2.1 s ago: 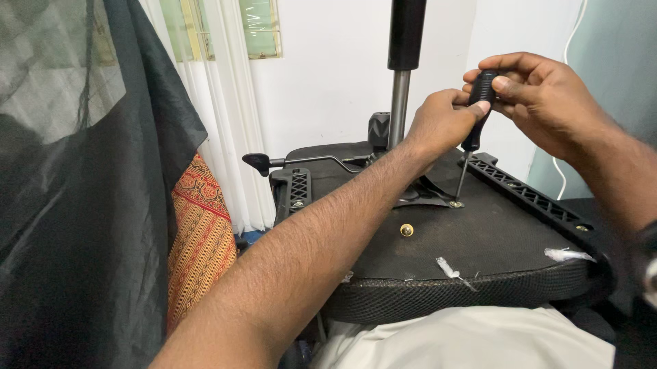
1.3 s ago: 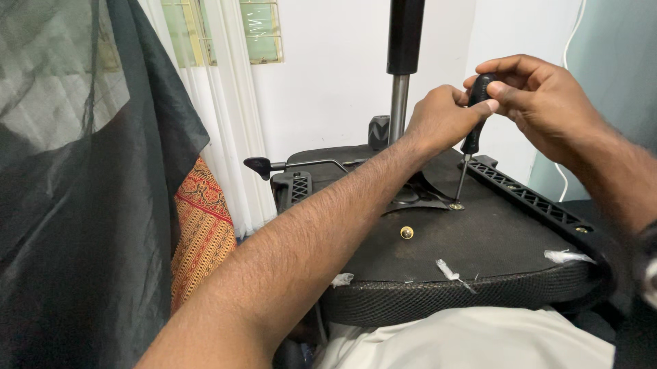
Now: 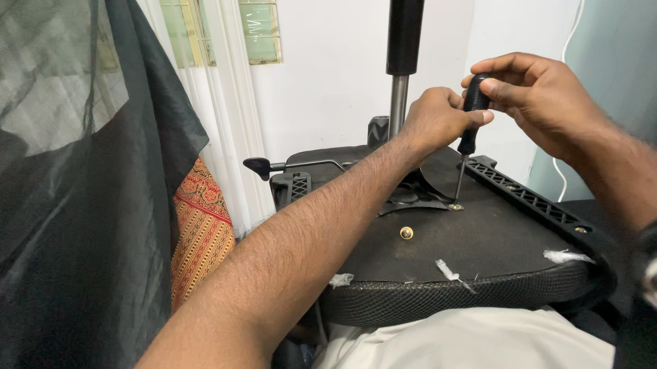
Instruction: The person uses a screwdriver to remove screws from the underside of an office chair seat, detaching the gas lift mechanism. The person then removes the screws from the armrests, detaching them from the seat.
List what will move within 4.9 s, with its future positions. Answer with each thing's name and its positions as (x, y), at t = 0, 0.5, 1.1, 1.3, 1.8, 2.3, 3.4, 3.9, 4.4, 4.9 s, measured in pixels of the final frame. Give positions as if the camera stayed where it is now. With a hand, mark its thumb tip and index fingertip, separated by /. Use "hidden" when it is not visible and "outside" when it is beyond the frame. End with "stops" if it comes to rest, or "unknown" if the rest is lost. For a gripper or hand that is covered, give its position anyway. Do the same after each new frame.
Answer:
right hand: (489, 85)/(477, 76) (475, 90)/(477, 77) (485, 84)/(477, 72) (490, 85)/(477, 73) (471, 91)/(472, 77) (483, 87)/(474, 74) (486, 84)/(473, 72) (488, 84)/(475, 71) (493, 81)/(476, 70) (478, 89)/(476, 81)

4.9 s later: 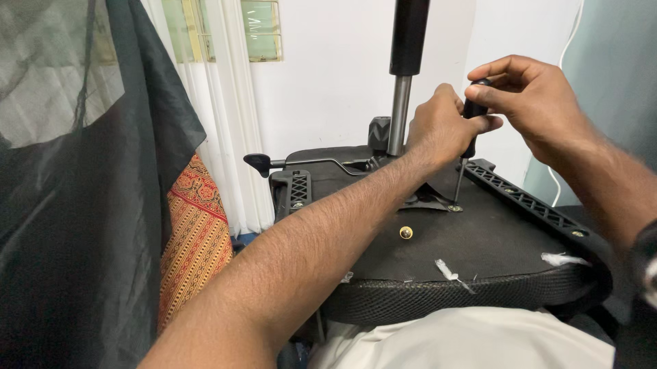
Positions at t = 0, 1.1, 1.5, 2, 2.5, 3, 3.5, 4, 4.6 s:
left hand: (499, 119)/(462, 115) (495, 126)/(460, 120) (485, 121)/(472, 129) (496, 121)/(465, 119) (494, 115)/(480, 133) (493, 120)/(469, 129) (495, 118)/(479, 133) (484, 124)/(474, 131) (498, 124)/(458, 122)
right hand: (478, 95)/(476, 86) (476, 95)/(474, 84) (487, 89)/(477, 82) (475, 97)/(471, 81) (486, 91)/(476, 79) (490, 88)/(476, 78) (479, 94)/(477, 85) (493, 90)/(484, 82) (473, 92)/(473, 85)

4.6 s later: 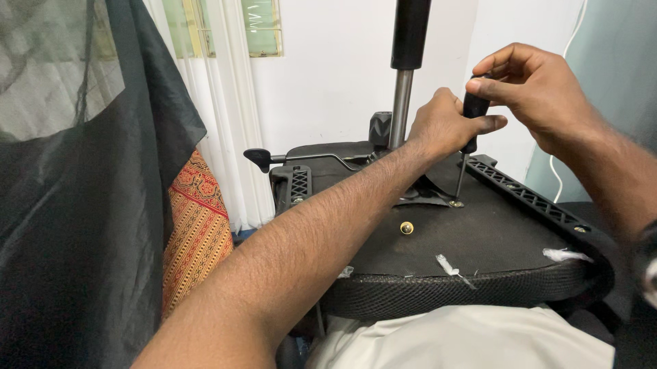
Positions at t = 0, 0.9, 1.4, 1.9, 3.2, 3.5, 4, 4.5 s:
left hand: (502, 118)/(461, 116) (493, 107)/(469, 106) (494, 116)/(465, 99) (486, 116)/(459, 92) (479, 109)/(459, 90) (487, 112)/(459, 91) (478, 112)/(456, 90) (488, 108)/(461, 91)
right hand: (478, 85)/(478, 78) (490, 80)/(482, 71) (481, 85)/(488, 64) (481, 87)/(489, 65) (487, 80)/(473, 83) (482, 82)/(495, 63) (491, 78)/(490, 65) (496, 73)/(496, 58)

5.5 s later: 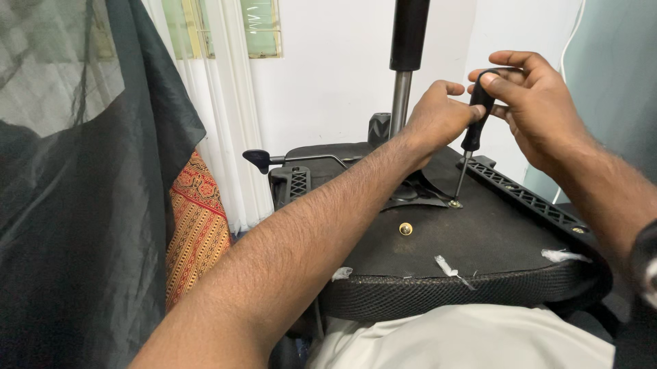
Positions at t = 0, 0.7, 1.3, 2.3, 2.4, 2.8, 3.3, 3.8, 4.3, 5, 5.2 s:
left hand: (478, 111)/(455, 93) (478, 111)/(458, 94) (478, 111)/(461, 95) (478, 111)/(457, 92) (483, 112)/(457, 93) (480, 111)/(472, 116) (497, 111)/(473, 113) (492, 110)/(475, 118) (492, 108)/(478, 118) (489, 106)/(469, 106) (483, 108)/(481, 108)
right hand: (492, 80)/(496, 60) (488, 85)/(498, 61) (495, 82)/(496, 60) (490, 77)/(495, 60) (479, 85)/(494, 61) (491, 84)/(495, 61) (484, 86)/(502, 59) (491, 73)/(498, 54) (497, 80)/(504, 59) (494, 77)/(504, 54) (503, 81)/(502, 55)

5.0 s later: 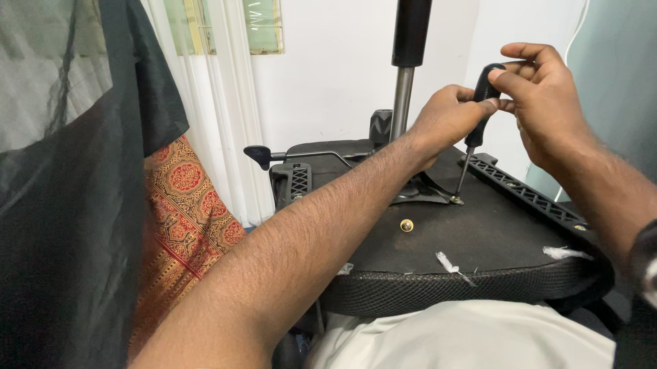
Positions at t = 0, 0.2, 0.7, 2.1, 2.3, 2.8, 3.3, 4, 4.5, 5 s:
left hand: (492, 104)/(472, 103) (487, 105)/(484, 105) (501, 106)/(476, 102) (496, 110)/(475, 108) (498, 107)/(473, 102) (489, 109)/(474, 104) (480, 108)/(479, 108) (480, 108)/(477, 115) (493, 115)/(472, 115) (478, 109)/(474, 113)
right hand: (498, 74)/(509, 50) (508, 78)/(507, 51) (490, 80)/(508, 52) (488, 79)/(504, 54) (490, 80)/(505, 54) (486, 77)/(504, 51) (507, 79)/(507, 58) (502, 80)/(503, 58) (485, 86)/(506, 55) (497, 77)/(504, 56)

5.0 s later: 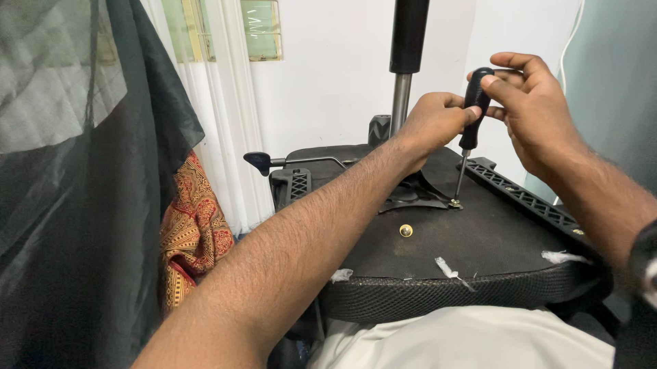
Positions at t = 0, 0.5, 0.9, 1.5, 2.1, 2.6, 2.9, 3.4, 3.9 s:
left hand: (474, 113)/(471, 117) (479, 108)/(471, 115) (485, 110)/(478, 119) (483, 109)/(477, 121) (485, 107)/(465, 107) (489, 113)/(469, 109) (483, 108)/(469, 110) (479, 112)/(477, 119) (476, 110)/(474, 112)
right hand: (491, 82)/(498, 61) (490, 83)/(501, 60) (495, 79)/(502, 59) (497, 80)/(498, 60) (493, 78)/(499, 58) (478, 89)/(501, 60) (493, 80)/(497, 58) (473, 87)/(500, 55) (498, 79)/(500, 57)

